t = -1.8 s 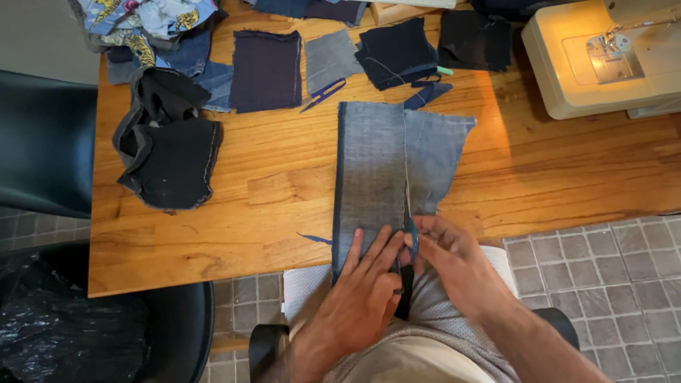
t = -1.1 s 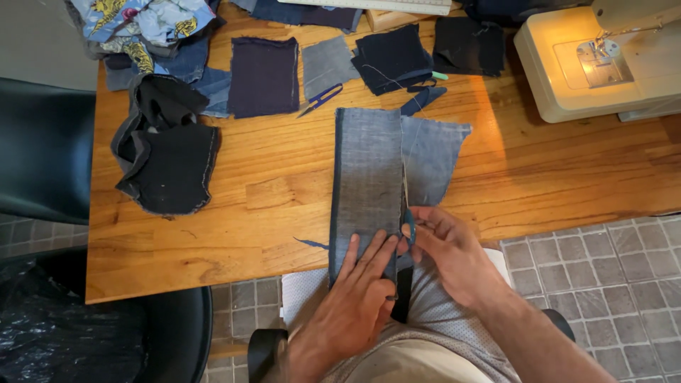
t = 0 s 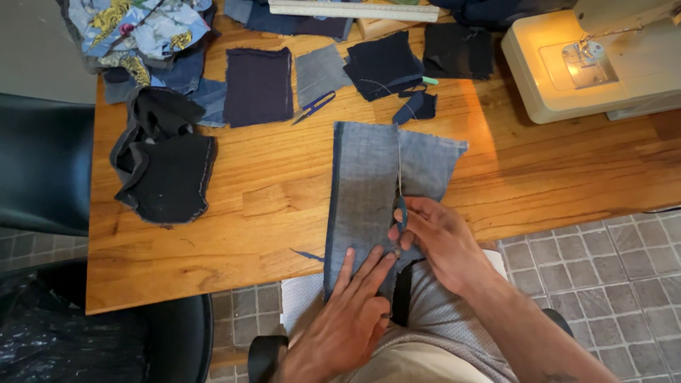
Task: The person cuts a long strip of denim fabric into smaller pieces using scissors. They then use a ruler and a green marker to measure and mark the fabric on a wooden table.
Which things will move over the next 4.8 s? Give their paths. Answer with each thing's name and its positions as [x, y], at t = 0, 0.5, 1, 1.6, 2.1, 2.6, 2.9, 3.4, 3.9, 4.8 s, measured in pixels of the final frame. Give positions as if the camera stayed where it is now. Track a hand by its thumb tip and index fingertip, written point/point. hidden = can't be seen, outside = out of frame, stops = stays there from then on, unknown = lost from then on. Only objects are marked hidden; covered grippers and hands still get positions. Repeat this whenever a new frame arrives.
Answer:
long denim strip with dark seam: [364, 204] [366, 206] [366, 206] [368, 209] [369, 205] [368, 206] [369, 205] [369, 203] [369, 199] [371, 191]
light blue denim offcut: [430, 166] [430, 166] [430, 166] [430, 166] [430, 166] [430, 166] [430, 166] [430, 166] [430, 166] [416, 129]
blue-handled scissors: [400, 194] [403, 189] [403, 183] [407, 189] [406, 191] [402, 182] [404, 172] [401, 171] [397, 164] [402, 155]
left hand: [383, 313]/[380, 322] [384, 316]/[382, 323] [382, 316]/[384, 321] [395, 156]/[394, 116] [390, 150]/[383, 136] [389, 139]/[379, 112] [395, 134]/[375, 104] [392, 133]/[370, 103] [387, 137]/[378, 103] [385, 135]/[411, 103]
right hand: [397, 211]/[389, 209] [398, 199]/[390, 198] [399, 199]/[394, 197] [404, 201]/[398, 197] [409, 213]/[402, 202] [405, 208]/[397, 191] [407, 201]/[398, 181] [405, 208]/[402, 182] [405, 198]/[401, 178] [405, 193]/[400, 167]

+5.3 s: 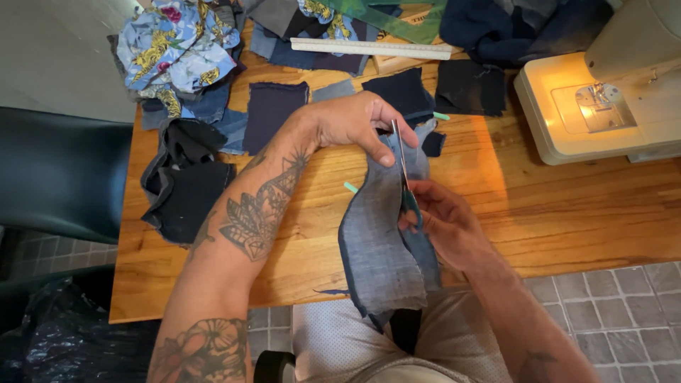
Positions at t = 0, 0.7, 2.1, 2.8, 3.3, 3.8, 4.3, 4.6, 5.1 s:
long denim strip with dark seam: [373, 227] [376, 222] [355, 202] stops
light blue denim offcut: [417, 172] [421, 157] [357, 59] [354, 114] [351, 155] [273, 160] [293, 100] [303, 81] [300, 153]
blue-handled scissors: [405, 181] [407, 167] hidden [494, 187] stops
left hand: [391, 170]/[417, 137] [377, 164]/[401, 131] unknown
right hand: [409, 216]/[405, 189] [408, 200]/[404, 171] [355, 98]/[353, 89] [422, 156]/[401, 134] [381, 128]/[396, 141] [314, 152]/[316, 125] [335, 97]/[346, 64] [345, 112]/[351, 66] [351, 151]/[352, 123]

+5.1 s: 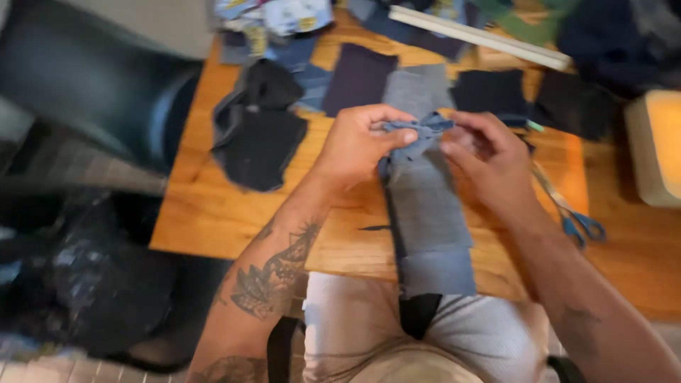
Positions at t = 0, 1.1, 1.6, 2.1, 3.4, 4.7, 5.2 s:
long denim strip with dark seam: [426, 191] [426, 191] [426, 191] [426, 191] [348, 207] [356, 212] [358, 228]
left hand: [417, 138]/[415, 118] [84, 271]/[83, 268] unknown
right hand: [440, 146]/[452, 118] [412, 202]/[412, 175] [405, 196]/[414, 165] [406, 188]/[421, 156] [443, 147]/[460, 130] [611, 218]/[612, 199] [525, 207]/[523, 206]

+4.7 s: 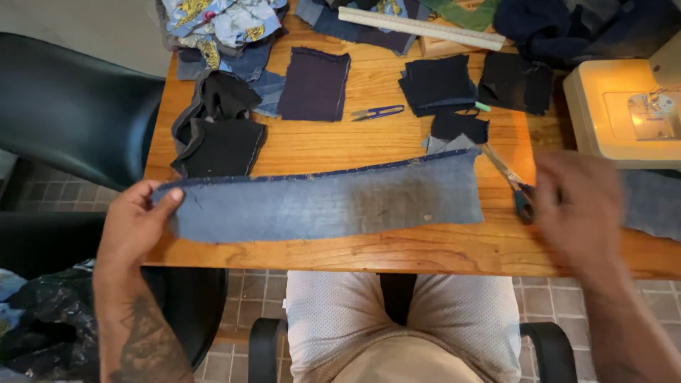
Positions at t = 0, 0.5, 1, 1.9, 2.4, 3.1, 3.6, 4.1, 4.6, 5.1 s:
long denim strip with dark seam: [325, 202] [323, 215] [339, 227] [330, 213] stops
white ruler: [420, 29] [420, 29] [420, 29] [420, 29] [420, 29] [420, 29] [420, 29] [415, 21] [407, 22] [471, 194]
small green marker: hidden hidden [357, 188] [357, 188] [356, 172] [355, 150] [420, 162] hidden hidden hidden
light grey denim square: [450, 145] [450, 145] [450, 145] [437, 89] [375, 69] [378, 75] stops
left hand: [179, 194]/[178, 197] [172, 191]/[173, 193] [223, 194]/[211, 187] [414, 250]/[408, 202] [378, 223]/[378, 202] [346, 155]/[347, 151] [411, 185]/[404, 171] [410, 198]/[395, 182] [407, 185]/[398, 183] [394, 223]/[350, 186]
right hand: [552, 175]/[551, 158] [473, 175]/[474, 175] [474, 185]/[486, 146] [452, 82]/[459, 99] [380, 90]/[379, 94] [395, 135]/[387, 120] [425, 165]/[419, 148] [454, 9]/[464, 31] [446, 30]/[446, 29] [516, 207]/[508, 200]

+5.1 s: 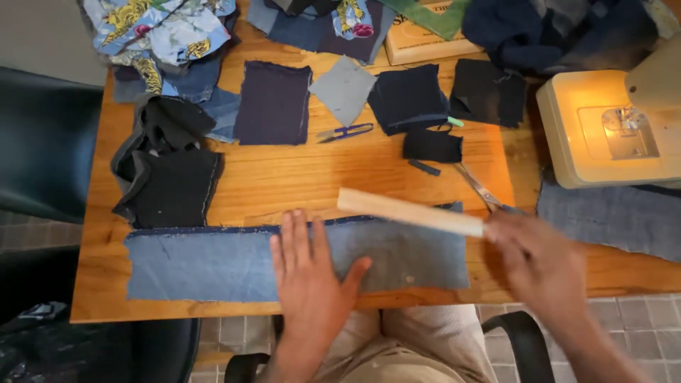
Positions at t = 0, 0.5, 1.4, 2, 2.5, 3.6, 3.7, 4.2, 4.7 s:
long denim strip with dark seam: [298, 261] [298, 261] [306, 271] [312, 267] [310, 267] [296, 265] [296, 268] [297, 266] [300, 272]
white ruler: [447, 219] [474, 242] [459, 264] [433, 273] [460, 259] [438, 257] [450, 251] [451, 209] [452, 196]
left hand: [369, 258]/[318, 221] [340, 278]/[279, 228] [440, 269]/[424, 227] [420, 253]/[408, 210] [420, 260]/[412, 212] [281, 276]/[241, 220] [280, 277]/[241, 219] [353, 276]/[334, 228] [242, 265]/[189, 233]
right hand: [493, 235]/[484, 226] [508, 249]/[505, 240] [487, 304]/[498, 317] [446, 327]/[455, 333] [476, 324]/[482, 317] [472, 264]/[464, 259] [482, 261]/[479, 254] [487, 225]/[487, 222] [429, 272]/[434, 230]

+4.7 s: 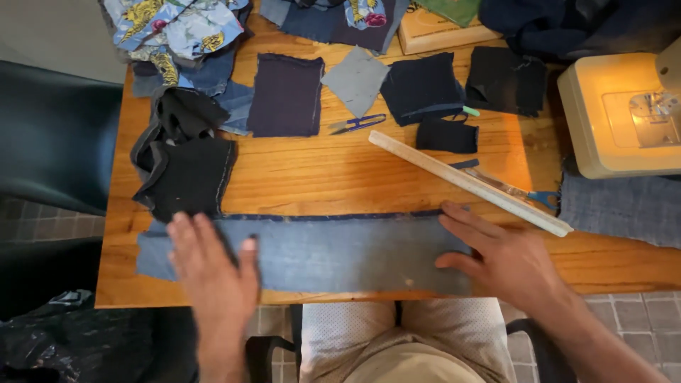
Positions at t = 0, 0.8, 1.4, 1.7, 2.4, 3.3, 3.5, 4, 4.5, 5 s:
long denim strip with dark seam: [309, 253] [354, 266] [329, 256] [320, 274] [338, 258] [276, 235] [288, 214] [390, 175] [357, 206] [347, 234]
small green marker: hidden hidden [503, 277] [441, 231] [447, 202] [452, 242] [468, 233] hidden hidden hidden
left hand: [253, 246]/[203, 215] [194, 241]/[185, 243] [264, 208]/[271, 194] [321, 201]/[336, 179] [353, 223]/[353, 200] [170, 170]/[157, 159] [175, 143]/[166, 136] [275, 142]/[277, 140] [312, 167]/[305, 140] [377, 264]/[356, 183]
right hand: [439, 259]/[445, 216] [498, 227]/[493, 207] [452, 315]/[411, 273] [357, 250]/[347, 242] [362, 209]/[385, 183] [403, 248]/[400, 243] [415, 237]/[419, 232] [454, 270]/[447, 252] [366, 302]/[346, 287] [408, 211]/[405, 197]

